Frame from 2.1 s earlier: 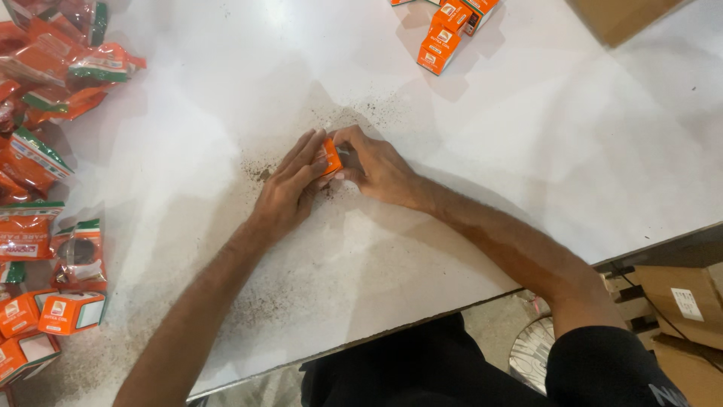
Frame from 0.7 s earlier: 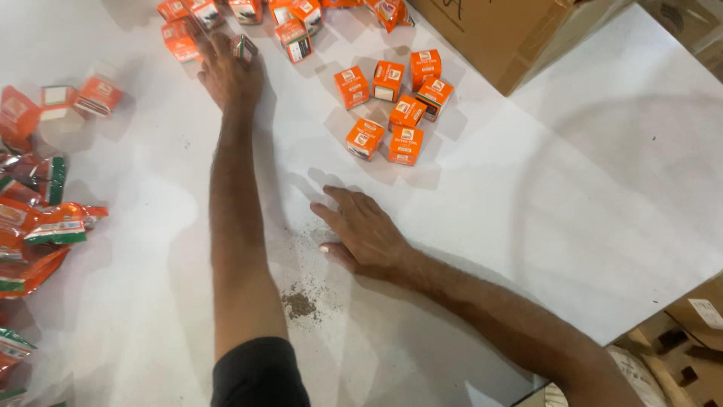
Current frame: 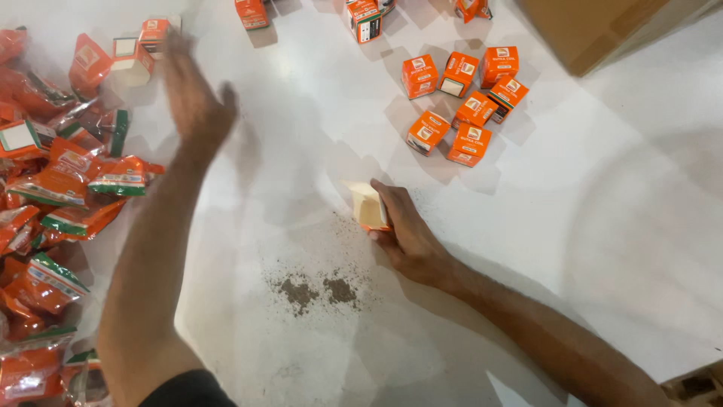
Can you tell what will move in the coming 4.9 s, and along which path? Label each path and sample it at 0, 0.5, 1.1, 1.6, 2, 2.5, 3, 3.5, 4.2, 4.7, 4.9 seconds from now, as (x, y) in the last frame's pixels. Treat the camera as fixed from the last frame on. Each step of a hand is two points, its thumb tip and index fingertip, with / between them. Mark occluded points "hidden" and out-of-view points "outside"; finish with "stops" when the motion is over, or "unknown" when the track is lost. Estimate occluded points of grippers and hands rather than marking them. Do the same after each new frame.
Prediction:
small orange carton: (372, 208) (374, 202) (374, 202) (375, 195) (372, 194) (371, 197) (371, 201) (375, 187) (400, 275) (406, 289) (407, 288)
small orange carton: hidden hidden hidden hidden hidden (242, 105) (259, 88) (251, 226) (213, 288) stops
orange and green plastic pouch: hidden (198, 108) (329, 227) (329, 227) (329, 227) (329, 227) (329, 227) (329, 227) (335, 213) (369, 303) (385, 341)
left hand: (228, 79)/(176, 23) (226, 122)/(199, 91) (114, 116)/(59, 112) (120, 152)/(58, 109) (114, 178)/(73, 170) (180, 68)/(118, 3) (263, 89)/(253, 61) (260, 258)/(261, 236) (320, 231)/(343, 199) (386, 301)/(371, 294) (399, 341)/(406, 357)
right hand: (377, 231)/(381, 180) (377, 226)/(382, 183) (379, 226)/(381, 182) (375, 217)/(379, 173) (374, 216)/(377, 169) (372, 223)/(375, 177) (371, 228)/(374, 181) (363, 209)/(383, 163) (398, 285)/(401, 239) (406, 299)/(411, 264) (413, 298)/(408, 273)

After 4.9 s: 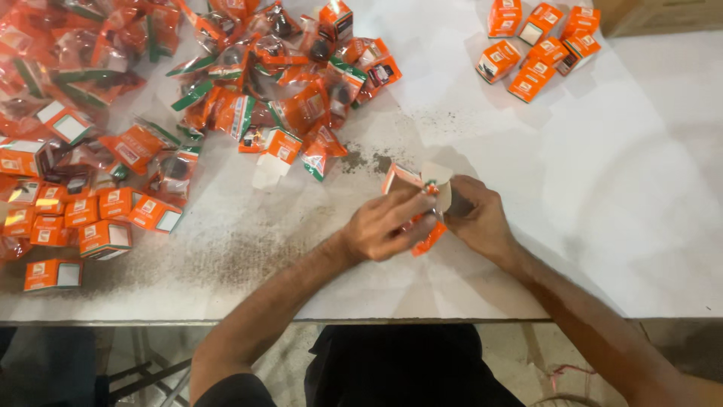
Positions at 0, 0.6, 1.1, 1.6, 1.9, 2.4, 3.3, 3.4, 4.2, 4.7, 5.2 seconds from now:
small orange carton: (441, 194) (444, 199) (433, 192) (422, 194) (422, 193) (427, 200) (535, 109) stops
small orange carton: (298, 117) (298, 117) (298, 117) (298, 117) (298, 117) (298, 117) (306, 116) (372, 133) (427, 205) (416, 187) (407, 188)
orange and green plastic pouch: (416, 209) (426, 212) (430, 191) (417, 199) (415, 197) hidden hidden hidden hidden hidden hidden
orange and green plastic pouch: (322, 150) (322, 150) (322, 150) (322, 150) (322, 150) (322, 150) (322, 150) (331, 155) (418, 203) (412, 192) (407, 197)
left hand: (425, 220)/(432, 220) (411, 212)/(407, 211) (415, 198)/(421, 183) (414, 188)/(417, 184) (405, 199)/(414, 187) (409, 218)/(421, 195) (301, 126)/(298, 99) (370, 159)/(370, 155) (414, 214)/(412, 194) (403, 198)/(390, 158) (406, 189)/(406, 182)
right hand: (440, 216)/(442, 193) (431, 217)/(442, 192) (421, 223)/(434, 187) (419, 223)/(445, 175) (427, 225)/(423, 187) (424, 219)/(436, 184) (416, 194)/(446, 146) (397, 220)/(426, 159) (416, 220)/(421, 185) (414, 219)/(419, 180) (420, 220)/(416, 185)

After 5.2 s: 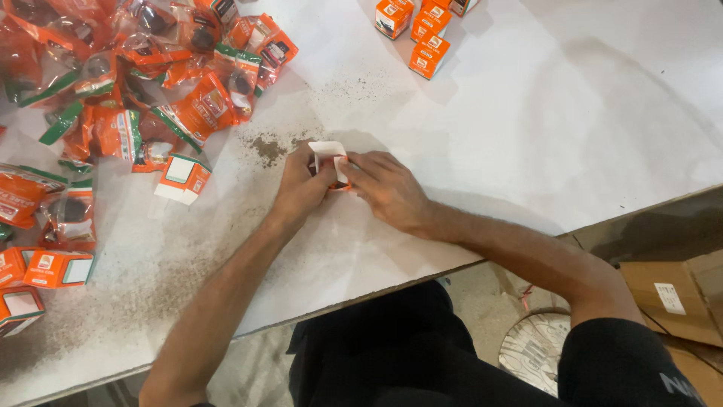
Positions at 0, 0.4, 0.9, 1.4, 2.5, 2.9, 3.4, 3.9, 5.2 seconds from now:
small orange carton: (332, 167) (336, 169) (343, 176) (346, 174) (344, 174) (348, 150) (410, 38) stops
small orange carton: (184, 177) (184, 177) (184, 177) (184, 177) (184, 177) (184, 176) (341, 159) (339, 170) (331, 168)
orange and green plastic pouch: (200, 110) (200, 110) (200, 110) (200, 110) (200, 110) (200, 110) (202, 100) (292, 176) (328, 167)
left hand: (335, 168)/(334, 161) (317, 171)/(332, 159) (339, 197)/(337, 175) (339, 197)/(343, 179) (344, 210)/(334, 201) (204, 191)/(163, 162) (251, 137)/(243, 90) (304, 187)/(290, 176) (324, 175)/(332, 156)
right hand: (357, 195)/(341, 162) (356, 193)/(341, 161) (358, 191)/(357, 155) (355, 196)/(346, 179) (358, 192)/(342, 183) (372, 156)/(345, 158) (346, 194)/(344, 138) (352, 196)/(344, 159) (350, 195)/(337, 162)

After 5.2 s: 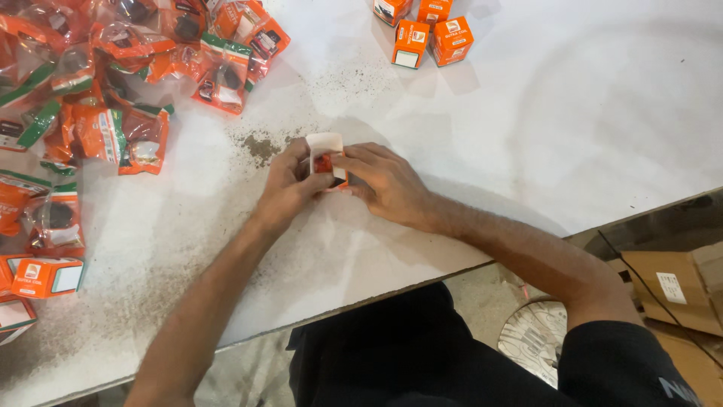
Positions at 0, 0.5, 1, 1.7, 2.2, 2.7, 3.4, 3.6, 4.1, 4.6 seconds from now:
small orange carton: (329, 167) (337, 171) (341, 173) (410, 53) stops
small orange carton: hidden hidden hidden outside (363, 122) (342, 151) (339, 162) stops
orange and green plastic pouch: (223, 76) (223, 76) (223, 76) (223, 76) (223, 76) (237, 126) (333, 156) (334, 155) (333, 159) hidden
left hand: (322, 172)/(330, 152) (332, 192)/(332, 168) (337, 194)/(333, 183) outside (343, 147)/(355, 120) (241, 127)/(233, 105) (340, 163)/(335, 153) (335, 161)/(327, 142) (336, 152)/(326, 149) (325, 157)/(328, 147)
right hand: (350, 193)/(335, 160) (347, 190)/(348, 151) (349, 189)/(345, 159) (343, 176)/(335, 125) (357, 147)/(367, 96) (348, 175)/(345, 131) (346, 187)/(338, 142) (342, 183)/(338, 139) (344, 185)/(344, 140) (343, 185)/(338, 154)

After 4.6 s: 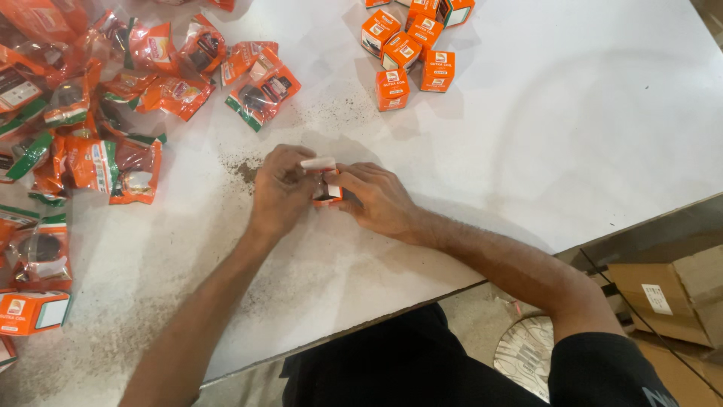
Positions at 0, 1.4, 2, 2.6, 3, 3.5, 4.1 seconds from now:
small orange carton: (327, 184) (362, 67) stops
small orange carton: hidden (65, 47) (339, 160) (336, 179) (322, 184) (315, 184) (330, 193)
orange and green plastic pouch: (263, 93) (263, 93) (269, 89) (322, 179) (323, 184) (320, 188) hidden
left hand: (317, 181)/(319, 171) (37, 33)/outside (280, 106)/(275, 82) (333, 203)/(321, 177) (316, 185)/(318, 174) (309, 179)/(310, 173) (334, 214)/(325, 188)
right hand: (335, 208)/(329, 178) (344, 171)/(349, 119) (340, 182)/(341, 135) (333, 209)/(325, 169) (334, 208)/(323, 166) (335, 205)/(317, 174) (342, 204)/(336, 160)

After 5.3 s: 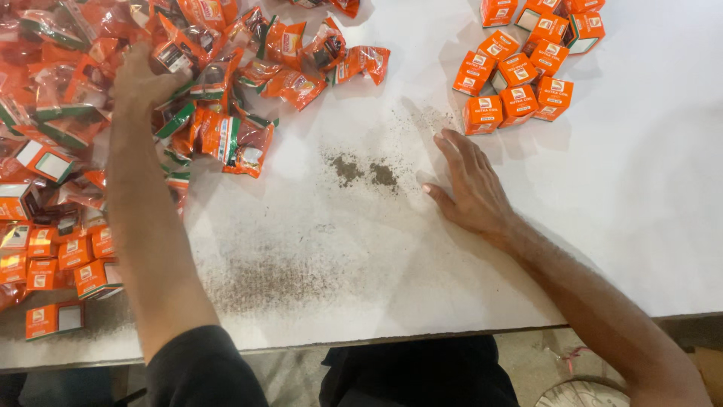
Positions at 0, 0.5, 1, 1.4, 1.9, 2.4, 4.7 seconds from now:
small orange carton: (172, 59) (437, 162) (412, 177) (421, 180) (411, 179) (408, 182) (538, 86)
orange and green plastic pouch: (361, 64) (361, 64) (383, 108) (418, 186) (408, 181) (406, 184) hidden
left hand: (185, 62)/(147, 39) (407, 177)/(441, 150) (382, 111)/(389, 95) (413, 202)/(418, 176) (415, 180)/(404, 160) (397, 187)/(404, 174) unknown
right hand: (427, 188)/(441, 135) (419, 201)/(431, 148) (413, 204)/(426, 158) (412, 207)/(418, 170) (412, 207)/(423, 163) (418, 205)/(413, 169) (405, 150)/(439, 93)

